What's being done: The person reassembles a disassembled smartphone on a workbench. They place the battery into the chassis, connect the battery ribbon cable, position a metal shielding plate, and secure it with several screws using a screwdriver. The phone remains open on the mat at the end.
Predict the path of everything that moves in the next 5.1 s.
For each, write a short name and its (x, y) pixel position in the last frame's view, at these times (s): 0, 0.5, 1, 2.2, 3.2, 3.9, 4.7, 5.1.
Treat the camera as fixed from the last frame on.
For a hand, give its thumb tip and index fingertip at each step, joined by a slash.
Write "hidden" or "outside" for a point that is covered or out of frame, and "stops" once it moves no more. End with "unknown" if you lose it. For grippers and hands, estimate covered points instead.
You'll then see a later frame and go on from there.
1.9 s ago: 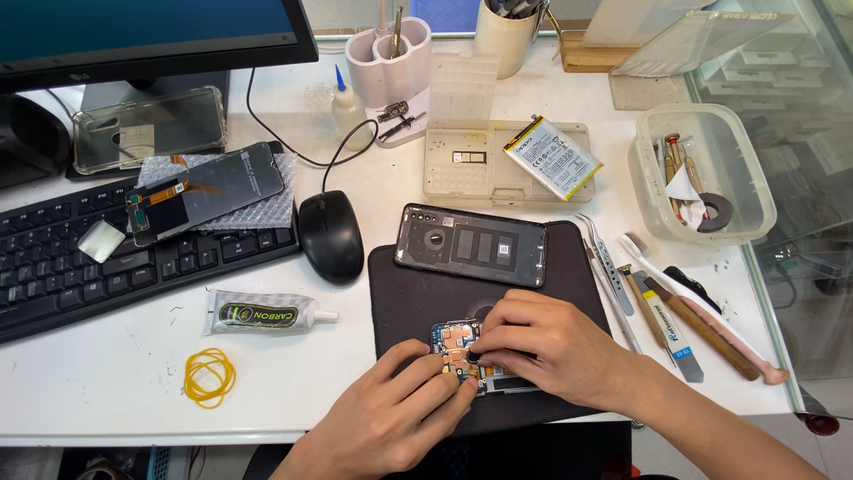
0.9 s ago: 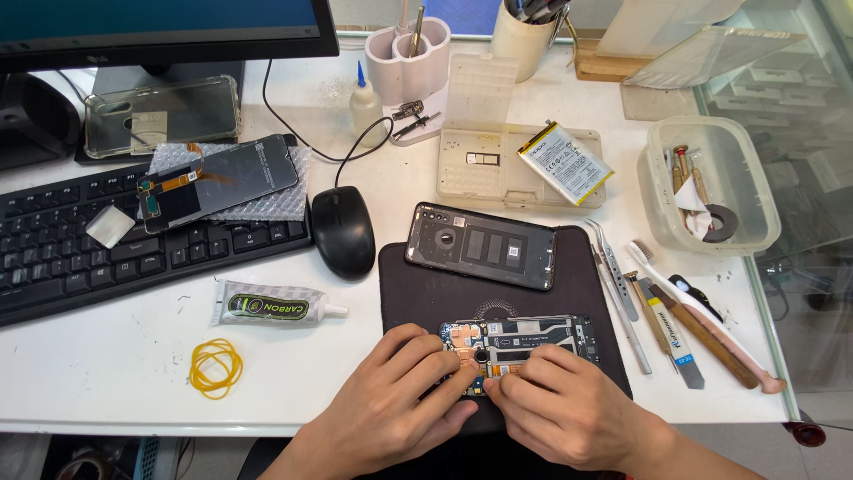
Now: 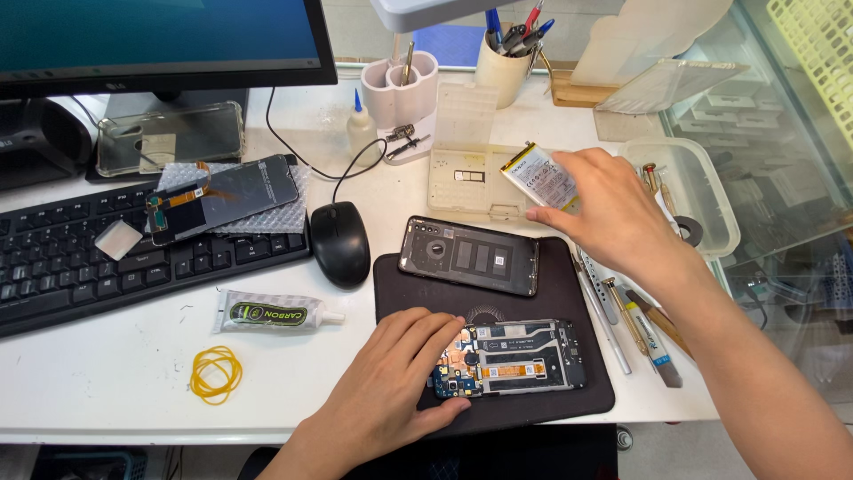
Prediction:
white phone battery with yellow edges: (542, 179) (554, 186) (531, 351) (527, 355) (531, 353) stops
left hand: (459, 406)/(456, 320) (461, 402)/(458, 320) (464, 401)/(463, 318) (466, 400)/(472, 331) (519, 392)/(523, 325) (516, 386)/(518, 330) (515, 384)/(516, 332) (513, 387)/(520, 327)
right hand: (533, 219)/(559, 160) (562, 223)/(569, 152) (552, 392)/(527, 313) (552, 397)/(525, 319) (547, 397)/(530, 326) (556, 382)/(547, 351) (551, 367)/(546, 347) (552, 364)/(559, 348)

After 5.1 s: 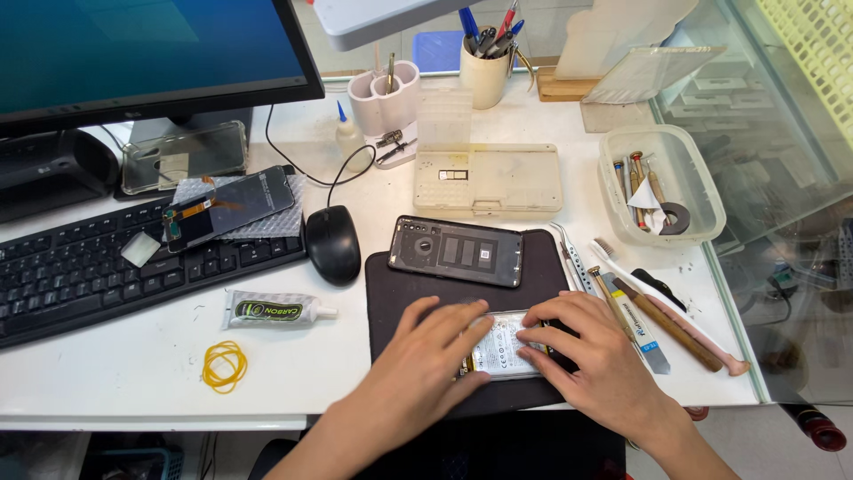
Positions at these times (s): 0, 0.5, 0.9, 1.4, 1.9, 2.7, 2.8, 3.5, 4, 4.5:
white phone battery with yellow edges: (507, 345) (499, 359) (498, 359) (515, 369) (542, 388) hidden hidden hidden hidden hidden
phone chassis with circuit board: (490, 347) (482, 362) (483, 361) (497, 370) (519, 389) (500, 350) (496, 346) (528, 343) (549, 341) (545, 342)
black phone back cover: (456, 251) (456, 251) (443, 259) (452, 265) (460, 322) (458, 329) (459, 327) (449, 336) (449, 340) (442, 345)
left hand: (483, 381)/(487, 322) (374, 314)/(381, 220) (383, 299)/(397, 218) (389, 300)/(406, 223) (396, 363)/(414, 274) (425, 409)/(454, 320) (425, 401)/(453, 313) (398, 385)/(401, 281) (398, 385)/(402, 287) (397, 387)/(405, 295)
right hand: (524, 357)/(529, 341) (527, 400)/(506, 320) (520, 404)/(495, 327) (533, 414)/(511, 328) (564, 436)/(544, 356) (545, 340)/(526, 339) (548, 337)/(528, 338) (596, 352)/(568, 342) (617, 354)/(587, 339) (616, 356)/(585, 342)

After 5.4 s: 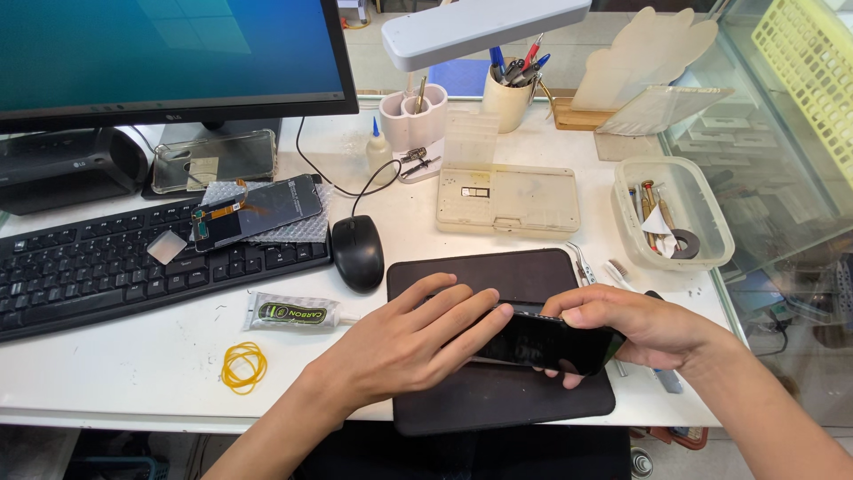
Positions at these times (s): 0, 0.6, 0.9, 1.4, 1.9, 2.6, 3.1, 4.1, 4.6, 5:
white phone battery with yellow edges: hidden hidden hidden (561, 430) hidden hidden hidden (604, 435) (674, 412) (666, 407)
phone chassis with circuit board: (536, 341) (537, 355) (541, 374) (535, 432) (523, 343) (511, 321) (516, 359) (588, 415) (664, 390) (658, 384)
black phone back cover: (513, 309) (513, 309) (513, 309) (513, 309) (513, 309) (513, 309) (513, 309) (513, 309) (499, 323) (498, 329)
left hand: (460, 345)/(504, 305) (471, 354)/(502, 329) (475, 389)/(509, 379) (456, 386)/(454, 461) (456, 338)/(485, 318) (458, 361)/(483, 277) (466, 403)/(494, 310) (426, 338)/(425, 294) (440, 377)/(444, 281) (438, 370)/(442, 281)
right hand: (566, 312)/(545, 336) (574, 331)/(552, 352) (580, 375)/(551, 365) (599, 474)/(568, 409) (567, 352)/(545, 336) (543, 368)/(536, 281) (554, 405)/(550, 323) (678, 434)/(579, 404) (740, 409)/(637, 372) (729, 408)/(634, 366)

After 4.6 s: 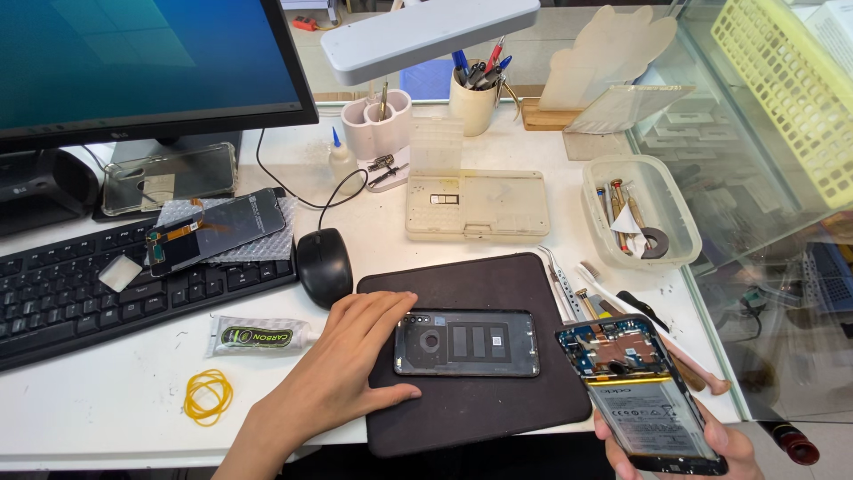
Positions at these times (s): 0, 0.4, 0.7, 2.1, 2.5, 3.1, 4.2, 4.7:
white phone battery with yellow edges: (648, 416) (641, 411) (619, 417) (501, 426) (488, 425) (478, 414) (477, 402) (477, 402)
phone chassis with circuit board: (637, 395) (632, 388) (610, 396) (483, 406) (477, 404) (472, 393) (470, 386) (470, 386)
black phone back cover: (465, 343) (465, 349) (462, 334) (445, 293) stops
left hand: (411, 399)/(411, 299) (410, 391)/(409, 299) (411, 373)/(407, 287) (469, 468)/(493, 448) (464, 459)/(482, 446) (455, 443)/(468, 431) (453, 464)/(470, 424) (436, 441)/(459, 420)
right hand: (710, 411)/(612, 376) (700, 411)/(609, 370) (679, 413)/(593, 378) (534, 426)/(481, 410) (512, 435)/(476, 421) (579, 467)/(563, 447) (530, 260)/(505, 185) (521, 241)/(495, 171)

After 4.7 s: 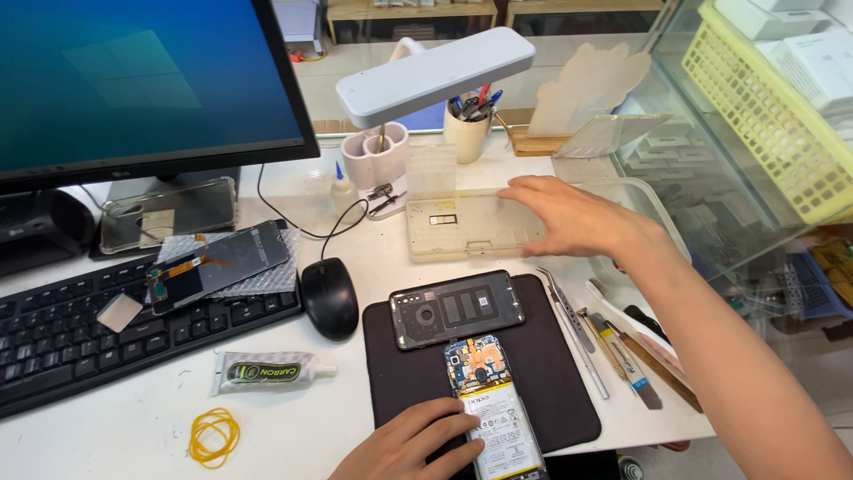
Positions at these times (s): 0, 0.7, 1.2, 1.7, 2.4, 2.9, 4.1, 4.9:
phone chassis with circuit board: (494, 411) (494, 411) (494, 411) (494, 411) (494, 411) (494, 411) (499, 386) (499, 383)
spare phone screen with bubble wrap: (219, 265) (219, 265) (242, 256) (241, 234) stops
black shielding plate: hidden hidden hidden (249, 278) (325, 282) (398, 287) (547, 355) (544, 349)
left hand: (455, 463)/(477, 440) (332, 412)/(332, 383) (215, 299)/(216, 257) (203, 270)/(209, 244) (211, 266)/(215, 231) (232, 294)/(221, 248) (490, 423)/(485, 370) (461, 404)/(454, 383)
right hand: (527, 258)/(499, 191) (547, 254)/(528, 203) (528, 289)/(514, 245) (462, 303)/(455, 286) (260, 292)/(254, 274) (419, 277)/(413, 281) (548, 348)/(545, 329) (560, 380)/(555, 363)

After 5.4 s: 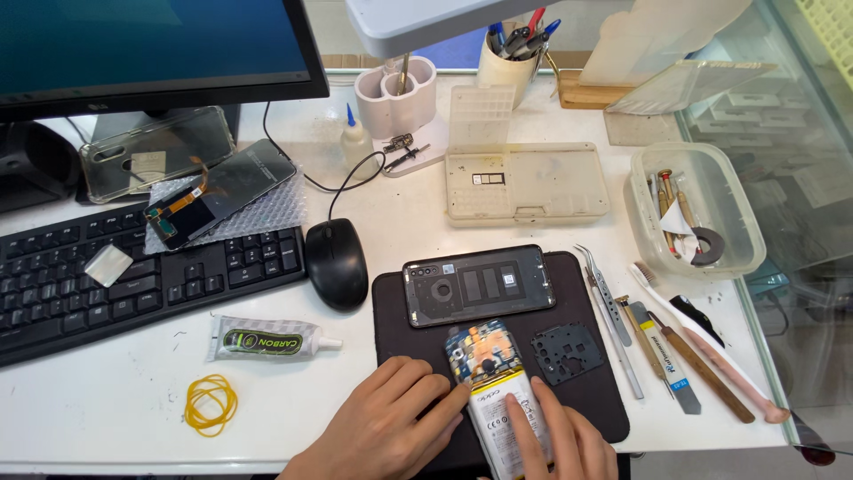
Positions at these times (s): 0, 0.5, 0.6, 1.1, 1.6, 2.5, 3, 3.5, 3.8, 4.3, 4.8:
white phone battery with yellow edges: (510, 421) (527, 427) (527, 430) (535, 437) (536, 431) (533, 427) (531, 428) (521, 428) (504, 425) stops
phone chassis with circuit board: (501, 399) (506, 425) (508, 429) (517, 438) (519, 439) (512, 433) (509, 435) (500, 441) (488, 438) (483, 440) (481, 440)
left hand: (457, 424)/(464, 387) (470, 477)/(461, 441) (469, 477)/(463, 448) (454, 479)/(468, 453) (472, 458)/(470, 441) (470, 461)/(469, 448) (473, 463)/(469, 450) (470, 461)/(471, 442) (470, 454)/(470, 433) stops
right hand: (512, 436)/(512, 400) (557, 475)/(523, 424) (555, 477)/(521, 437) outside/(545, 446) (512, 464)/(513, 470) (515, 465)/(503, 460) (517, 466)/(512, 459) (517, 457)/(516, 448) (513, 454)/(512, 438) stops

